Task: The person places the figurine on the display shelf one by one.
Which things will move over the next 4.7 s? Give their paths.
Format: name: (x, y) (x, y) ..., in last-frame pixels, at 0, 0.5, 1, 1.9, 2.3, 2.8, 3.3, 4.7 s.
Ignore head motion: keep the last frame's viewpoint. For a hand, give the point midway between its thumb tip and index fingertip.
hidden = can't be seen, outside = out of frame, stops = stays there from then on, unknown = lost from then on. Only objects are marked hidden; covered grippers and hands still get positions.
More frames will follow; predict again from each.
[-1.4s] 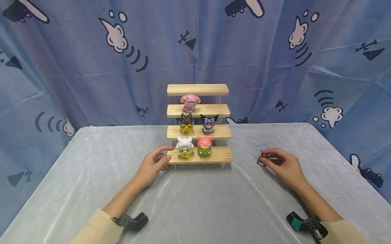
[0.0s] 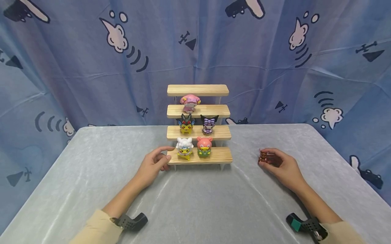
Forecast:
small brown figurine: (263, 157) (264, 153) (264, 134) (240, 101) (227, 102) (222, 103) (217, 103) (211, 105)
right hand: (266, 157) (267, 153) (267, 135) (243, 103) (232, 103) (226, 104) (221, 104) (216, 105)

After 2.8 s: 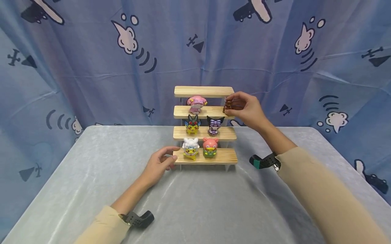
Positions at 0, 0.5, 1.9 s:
small brown figurine: (228, 105) (223, 105) (217, 106)
right hand: (232, 106) (227, 106) (222, 107)

